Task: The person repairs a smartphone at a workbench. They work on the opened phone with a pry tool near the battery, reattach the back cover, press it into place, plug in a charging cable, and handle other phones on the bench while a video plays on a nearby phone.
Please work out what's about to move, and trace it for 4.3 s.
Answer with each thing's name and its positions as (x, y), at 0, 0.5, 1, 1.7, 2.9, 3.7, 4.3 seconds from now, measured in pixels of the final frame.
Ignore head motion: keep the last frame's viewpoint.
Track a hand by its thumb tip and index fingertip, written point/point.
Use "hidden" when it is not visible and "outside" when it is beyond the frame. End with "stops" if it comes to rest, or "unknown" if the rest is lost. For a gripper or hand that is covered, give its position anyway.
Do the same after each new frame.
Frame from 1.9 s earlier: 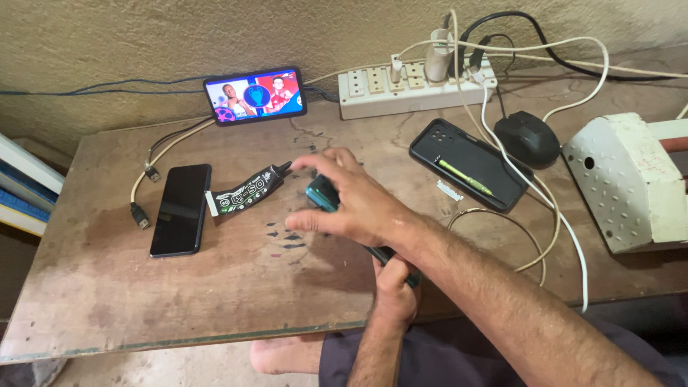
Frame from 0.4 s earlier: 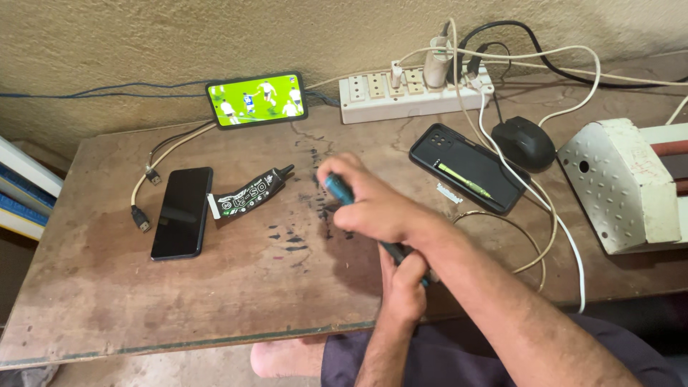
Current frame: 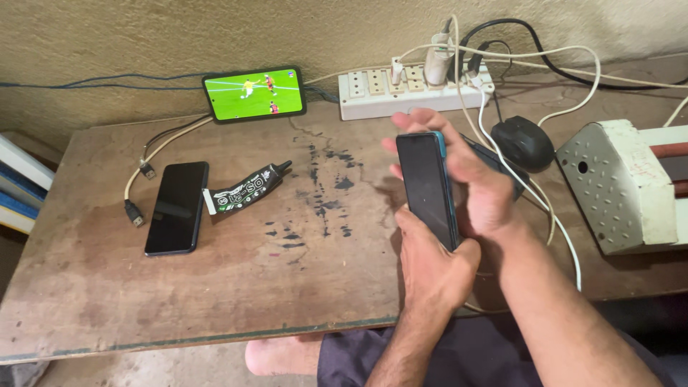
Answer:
right hand: (447, 163)/(416, 123) (447, 196)/(406, 167) (449, 194)/(409, 166) (448, 192)/(410, 168) (445, 190)/(408, 163) stops

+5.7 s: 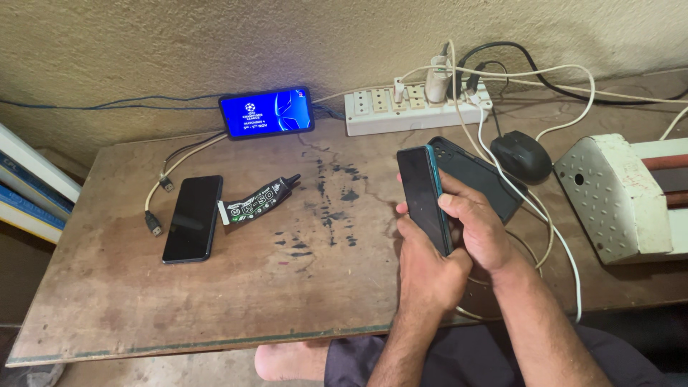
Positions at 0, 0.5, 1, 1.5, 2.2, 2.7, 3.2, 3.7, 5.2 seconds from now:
teal smartphone: (424, 200) (423, 201) (423, 199) (366, 209) (407, 206) (403, 191) (348, 177) (395, 206) (370, 277)
left hand: (457, 251)/(419, 218) (457, 252)/(419, 220) (457, 252)/(420, 213) (409, 250)/(398, 204) (443, 249)/(407, 202) (444, 229)/(395, 199) (404, 192)/(367, 187) (427, 254)/(375, 224) (401, 297)/(409, 275)
right hand: (442, 201)/(411, 176) (443, 201)/(411, 175) (457, 191)/(417, 164) (441, 180)/(439, 155) (439, 141)/(438, 114) (459, 253)/(453, 240) (448, 254)/(451, 242) (446, 245)/(434, 237) (407, 344)/(412, 331)

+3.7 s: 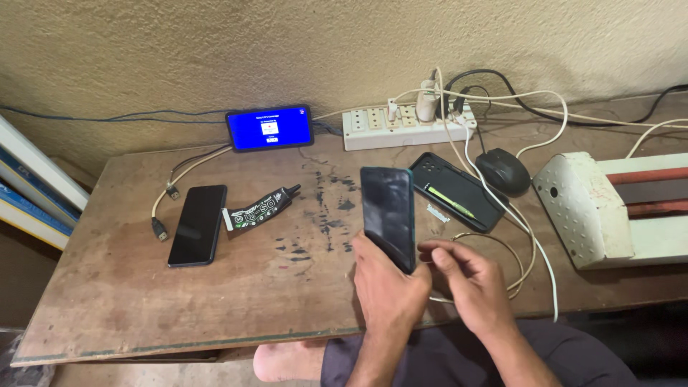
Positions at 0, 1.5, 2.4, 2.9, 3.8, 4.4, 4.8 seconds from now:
teal smartphone: (388, 216) (364, 283) (353, 281) (364, 275) (368, 237) (335, 231) (343, 234)
black cartoon phone case: (458, 190) (458, 190) (458, 190) (458, 190) (447, 177) (373, 244) (363, 236)
green pry tool: (450, 201) (450, 201) (445, 197) (440, 184) (418, 194) stops
left hand: (418, 262)/(369, 233) (393, 303)/(402, 282) (381, 315)/(386, 273) (374, 328)/(402, 262) (374, 248)/(399, 235) (394, 268)/(395, 244) (375, 242)/(353, 239)
right hand: (436, 254)/(425, 246) (399, 345)/(404, 332) (448, 216)/(460, 201) (439, 198)/(450, 192) (495, 191)/(481, 189) (408, 270)/(393, 250) (393, 297)/(387, 249)

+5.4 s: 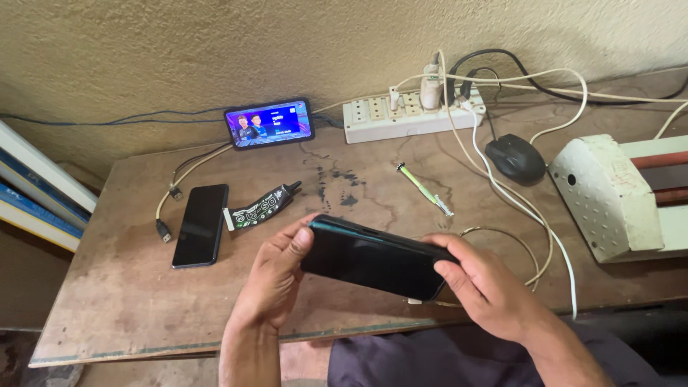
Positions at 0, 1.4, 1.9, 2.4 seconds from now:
teal smartphone: (371, 261) (373, 262) (376, 259) (387, 251)
left hand: (306, 231)/(325, 217) (346, 267)/(333, 253) (347, 264)/(339, 248) (364, 249)/(344, 224)
right hand: (438, 266)/(425, 244) (434, 260)/(427, 238) (435, 256)/(429, 233) (437, 247)/(433, 226)

